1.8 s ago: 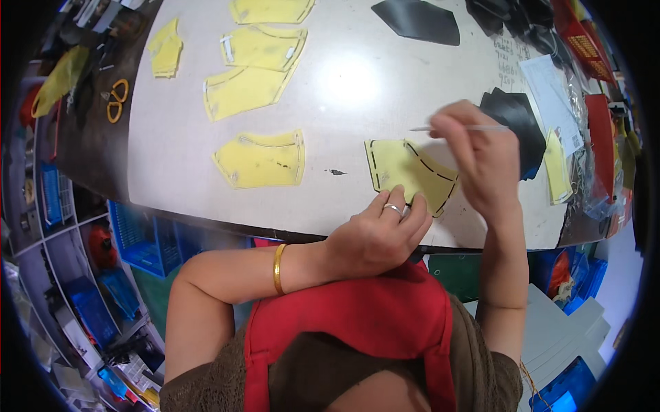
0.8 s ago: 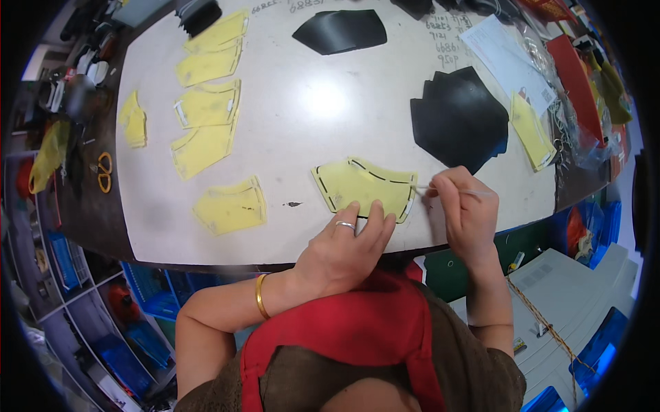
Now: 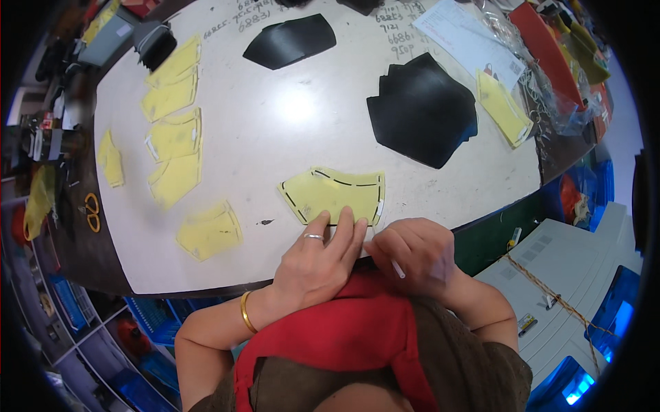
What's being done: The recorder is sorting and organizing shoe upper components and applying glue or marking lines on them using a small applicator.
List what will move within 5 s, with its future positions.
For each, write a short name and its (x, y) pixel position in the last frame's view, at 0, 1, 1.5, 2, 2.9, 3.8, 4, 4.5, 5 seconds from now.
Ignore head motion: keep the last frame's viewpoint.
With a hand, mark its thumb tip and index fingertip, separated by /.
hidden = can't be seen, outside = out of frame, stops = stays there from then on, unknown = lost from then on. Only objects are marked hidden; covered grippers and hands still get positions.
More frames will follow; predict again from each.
thin silver marking pen: (392, 263) (468, 176) (452, 179) (454, 170) (382, 148) (357, 181) (300, 185) (369, 159) (417, 236)
yellow slotted template: (334, 196) (417, 135) (399, 152) (388, 176) (334, 194) (319, 194) (311, 202) (326, 194) (334, 193)
black leather piece: (340, 182) (428, 105) stops
black leather piece: (291, 42) (265, 53) (223, 86) (329, 196) (337, 177) (305, 174) (305, 196) (328, 173) (335, 175)
left hand: (344, 247)/(357, 219) (278, 54)/(274, 46) (245, 85)/(233, 64) (320, 236)/(328, 229) (321, 226)/(323, 212) (360, 244)/(358, 214) (362, 242)/(361, 214) (357, 232)/(362, 208) (355, 231)/(363, 209)
right hand: (376, 237)/(385, 237) (453, 152)/(451, 149) (436, 161)/(432, 158) (420, 162)/(416, 151) (369, 173)/(367, 152) (331, 183)/(336, 182) (286, 189)/(297, 178) (346, 166)/(359, 163) (389, 218)/(394, 224)

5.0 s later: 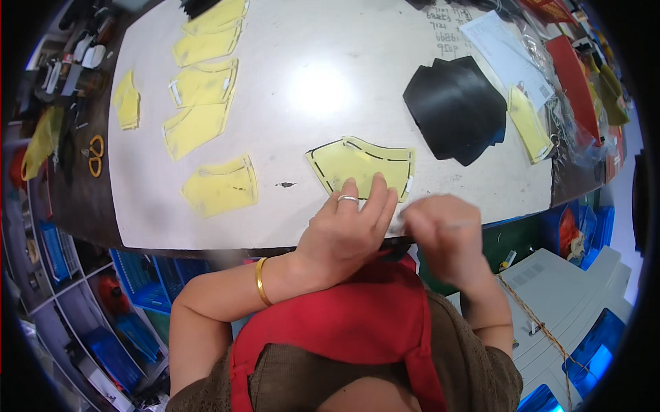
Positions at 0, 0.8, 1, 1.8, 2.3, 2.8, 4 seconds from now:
thin silver marking pen: (438, 226) (545, 165) (545, 157) hidden hidden hidden hidden
yellow slotted template: (363, 169) (523, 139) (525, 138) (529, 131) stops
black leather piece: (365, 152) (464, 117) (462, 119) hidden hidden hidden hidden
stack of black leather pieces: (455, 109) (456, 118) (455, 118) (452, 107) (393, 90) (398, 108) (355, 131)
left hand: (375, 212)/(387, 191) (408, 123)/(477, 98) (407, 124)/(475, 105) (407, 121)/(422, 83) (382, 118)/(376, 78) (388, 136)/(380, 73) (356, 140)/(337, 108)
right hand: (413, 203)/(418, 210) (539, 153)/(539, 150) (541, 144)/(543, 139) (465, 119)/(471, 104) (431, 101)/(418, 92) (431, 67)/(397, 58) outside

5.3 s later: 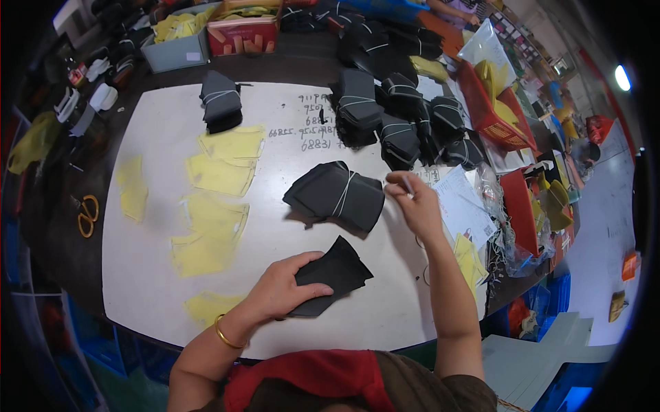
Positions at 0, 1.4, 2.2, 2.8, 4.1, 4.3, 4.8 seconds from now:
stack of black leather pieces: (330, 276) (331, 284) (315, 275) (309, 296) (294, 308) (307, 317) (296, 318)
bundle of black leather pieces: (358, 100) (309, 119) (317, 116) stops
white rubber band: hidden hidden (423, 239) hidden (336, 298) (334, 294) (358, 317)
white rubber band: (357, 101) (312, 120) (317, 118) stops
left hand: (332, 291)/(322, 260) (327, 300)/(322, 261) (286, 257)/(316, 265) (291, 290)/(318, 277) (268, 298)/(293, 274) (305, 321)/(297, 284) (281, 324)/(302, 285)
right hand: (384, 189)/(384, 183) (336, 132)/(353, 119) (420, 240)/(426, 234) (333, 269)/(332, 269) (337, 310)/(329, 294) (375, 300)/(360, 301) (412, 315)/(399, 273)

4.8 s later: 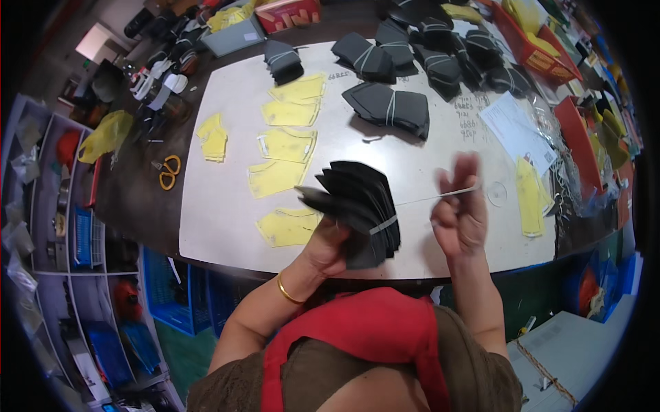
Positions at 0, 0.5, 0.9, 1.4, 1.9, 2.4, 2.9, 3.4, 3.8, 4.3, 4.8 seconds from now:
thin silver marking pen: hidden hidden hidden hidden (405, 100) (384, 141) (401, 148) (418, 156) (430, 162) hidden hidden
stack of black leather pieces: (356, 211) (322, 221) (173, 217) stops
bundle of black leather pieces: (363, 57) (363, 57) (363, 57) (342, 50) (345, 100) (346, 125) (363, 133) (361, 140) (359, 140) (357, 137) (321, 145)
white rubber band: (412, 204) (312, 221) (174, 214) stops
white rubber band: (364, 58) (364, 58) (364, 58) (353, 57) (357, 108) (356, 136) (373, 157) (370, 160) (366, 161) (369, 154) (321, 148)
left hand: (342, 218)/(364, 190) (313, 235)/(299, 188) (168, 220)/(152, 214) (280, 143)/(276, 124) (346, 87)/(334, 77) (344, 102)/(327, 96) (351, 109)/(343, 100) (343, 115)/(344, 107) (336, 117)/(338, 107) (330, 119)/(332, 107) (292, 136)/(311, 130)
right hand: (466, 206)/(449, 164) (425, 189)/(423, 188) (419, 75)/(429, 82) (359, 72)/(375, 54) (366, 119)/(377, 98) (364, 149)/(375, 126) (385, 168)/(406, 152) (383, 164)/(402, 152) (379, 166)/(398, 147) (381, 165)/(396, 129) (397, 132)/(399, 90)

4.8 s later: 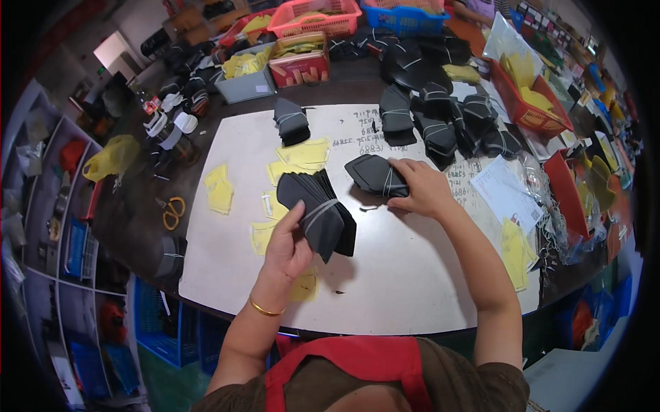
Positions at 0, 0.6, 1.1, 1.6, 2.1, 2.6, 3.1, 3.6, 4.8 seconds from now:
thin silver marking pen: hidden (387, 229) (440, 271) (422, 231) (406, 344) (424, 256) (431, 261) (412, 309) (398, 318)
large banded bundle of black leather pieces: (378, 176) (403, 113) stops
bundle of black leather pieces: (320, 211) (334, 218) (313, 184) (398, 234) (371, 214) (371, 214) (371, 214) (379, 221) (390, 202)
small stack of black leather pieces: hidden hidden hidden hidden (370, 321) (382, 252) (389, 250) (386, 293) (378, 302)
white rubber band: (320, 213) (341, 223) hidden hidden hidden hidden hidden hidden hidden
left hand: (293, 201)/(312, 195) (319, 200)/(333, 193) (323, 181)/(324, 173) (379, 249)/(393, 213) (358, 326)/(372, 289) (366, 271)/(368, 242) (374, 267)/(375, 239) (360, 217)/(351, 180) (380, 198)/(382, 192)
right hand: (392, 198)/(396, 157) (369, 221)/(363, 210) (444, 274)/(447, 264) (402, 254)/(416, 228) (393, 322)/(391, 310) (383, 265)/(389, 244) (395, 263)/(399, 242) (411, 309)/(397, 287) (396, 320)/(388, 295)

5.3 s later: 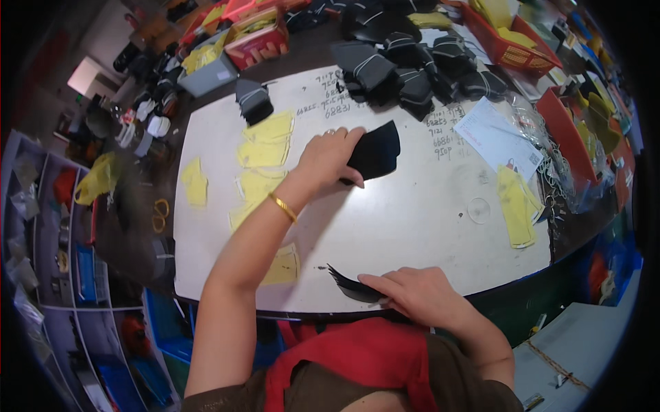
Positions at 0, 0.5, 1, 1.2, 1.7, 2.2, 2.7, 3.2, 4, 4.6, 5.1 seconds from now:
thin silver marking pen: (384, 301) (401, 259) (416, 213) (420, 235) (423, 246) (408, 247) hidden hidden (397, 258) (511, 211) (423, 237)
small stack of black leather pieces: (356, 286) (370, 192) stops
yellow template with white tape: (260, 186) (260, 186) (260, 186) (260, 186) (260, 186) (260, 186) (272, 186) (268, 180) (332, 254) (456, 199) (369, 265)
yellow pointed template: (255, 217) (255, 217) (255, 217) (255, 217) (255, 217) (268, 207) (260, 216) (257, 213) (251, 208) stops
yellow smudged template: (280, 266) (280, 266) (280, 266) (280, 266) (279, 260) (285, 248) (264, 253) (296, 286) (283, 237) stops
black leather piece: hidden hidden hidden hidden hidden hidden hidden hidden (367, 196) (378, 202) (350, 249)
left hand: (361, 182)/(363, 134) (287, 179)/(288, 166) (195, 388)/(205, 378) outside/(177, 402) (303, 297)/(298, 274) (276, 227)/(275, 213) (283, 199)/(290, 172) (280, 189)/(292, 170) (302, 239)/(310, 234) (359, 232)/(370, 222) (355, 285)/(360, 276)
right hand: (389, 297)/(367, 277) (404, 164)/(403, 139) (398, 216)/(394, 208) (401, 228)/(397, 221) (406, 236)/(406, 231) (400, 240)/(399, 236) (304, 289)/(290, 273) (326, 304)/(323, 297) (373, 245)/(379, 218) (488, 200)/(484, 190) (402, 239)/(403, 232)

